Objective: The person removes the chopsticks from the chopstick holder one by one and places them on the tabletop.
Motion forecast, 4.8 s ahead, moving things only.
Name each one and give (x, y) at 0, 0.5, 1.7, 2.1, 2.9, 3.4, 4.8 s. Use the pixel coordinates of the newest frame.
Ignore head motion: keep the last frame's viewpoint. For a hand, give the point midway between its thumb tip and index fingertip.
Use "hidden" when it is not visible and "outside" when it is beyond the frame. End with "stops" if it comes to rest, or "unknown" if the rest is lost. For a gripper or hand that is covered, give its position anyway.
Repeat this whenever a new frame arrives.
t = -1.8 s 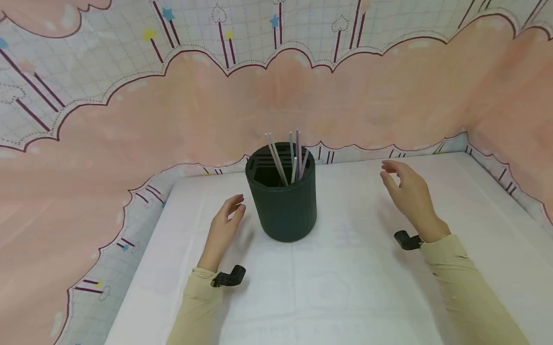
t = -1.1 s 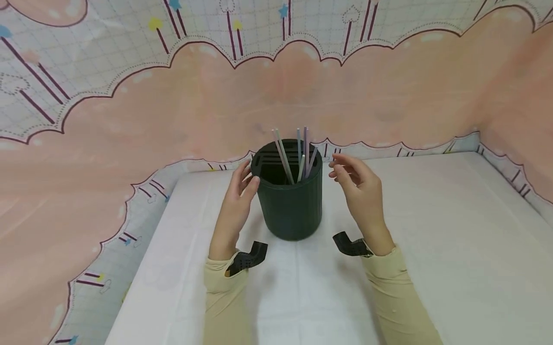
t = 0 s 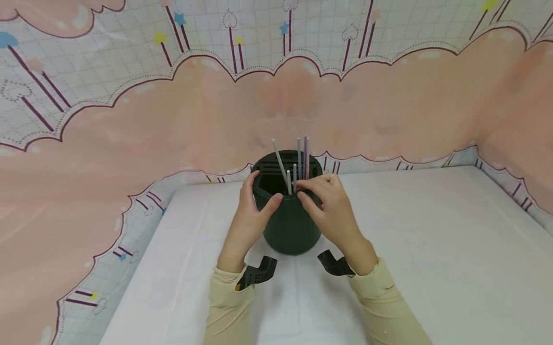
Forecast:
lavender chopstick: (295, 181) (289, 185) (351, 168) (374, 161) (365, 167) (344, 190) (343, 229)
right hand: (291, 189) (284, 193) (337, 167) (366, 154) (361, 160) (342, 176) (338, 213)

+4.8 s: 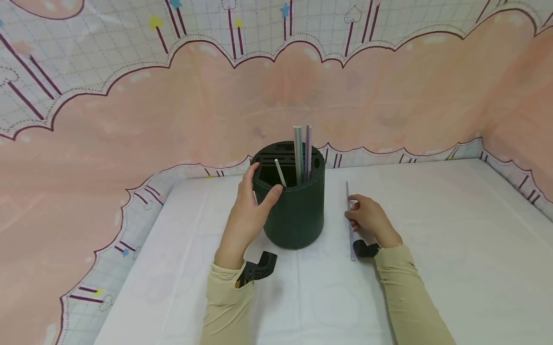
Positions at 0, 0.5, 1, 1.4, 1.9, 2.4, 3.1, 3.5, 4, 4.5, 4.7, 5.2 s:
pink chopstick: hidden hidden hidden hidden (288, 163) (314, 164) (327, 162) (364, 146) (407, 144) (399, 150) (371, 172) (363, 201)
right hand: (342, 206) (337, 177) (323, 157) (304, 164) (289, 180) (299, 169) (324, 158) (361, 143) (409, 136) (396, 139) (364, 155) (357, 181)

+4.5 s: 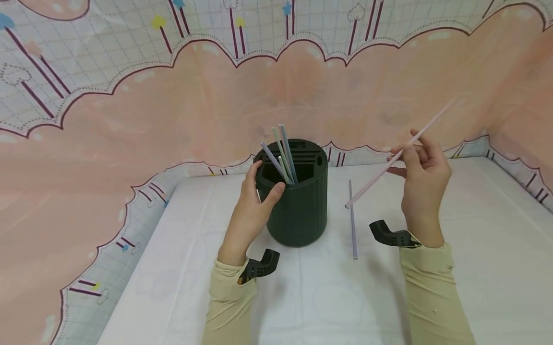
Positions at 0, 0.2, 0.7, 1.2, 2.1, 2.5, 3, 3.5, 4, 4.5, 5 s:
pink chopstick: (401, 152) (372, 176) (367, 203) (364, 214) (363, 217) (367, 213) stops
light blue chopstick: (289, 157) (289, 157) (289, 157) (289, 157) (289, 157) (289, 157) (289, 157) (289, 157) (289, 157) (283, 170) (298, 166)
right hand: (400, 138) (368, 154) (361, 181) (359, 194) (355, 202) (345, 187) (335, 162) (307, 169) (290, 169) (282, 180) (292, 175)

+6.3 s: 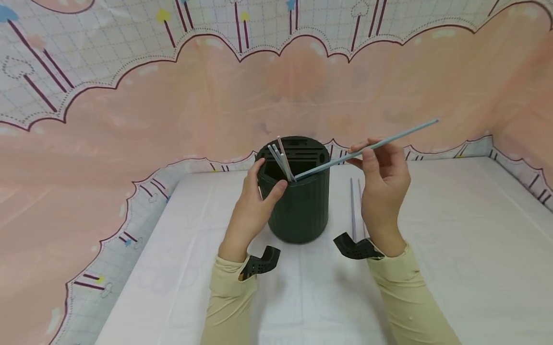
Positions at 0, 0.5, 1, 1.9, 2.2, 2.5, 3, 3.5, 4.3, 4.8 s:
light blue chopstick: (365, 149) (416, 139) (400, 144) (379, 200) (379, 216) (379, 217) (377, 216) (375, 215) hidden hidden
right hand: (359, 144) (418, 133) (395, 133) (371, 182) (368, 194) (368, 196) (368, 195) (367, 193) (350, 153) (318, 162)

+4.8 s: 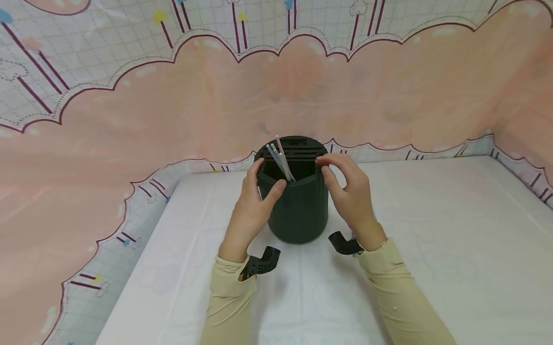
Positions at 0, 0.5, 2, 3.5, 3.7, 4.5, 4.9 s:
purple chopstick: hidden (285, 169) (362, 149) (390, 191) (389, 198) (386, 212) (386, 214)
right hand: (315, 164) (283, 178) (351, 146) (383, 169) (380, 176) (375, 196) (376, 192)

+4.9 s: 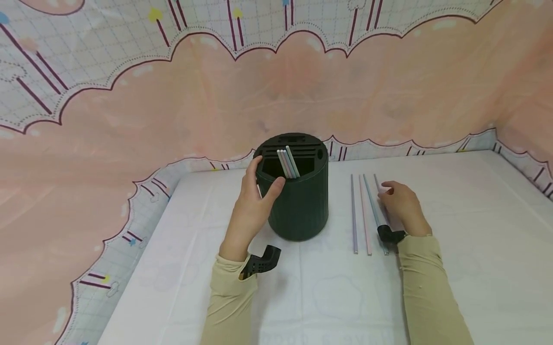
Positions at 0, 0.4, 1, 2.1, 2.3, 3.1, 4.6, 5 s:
light green chopstick: (294, 163) (294, 163) (294, 163) (293, 163) (298, 160) (347, 147) (387, 177) (395, 198)
right hand: (376, 190) (370, 164) (329, 157) (293, 173) (293, 170) (336, 145) (378, 164) (384, 179)

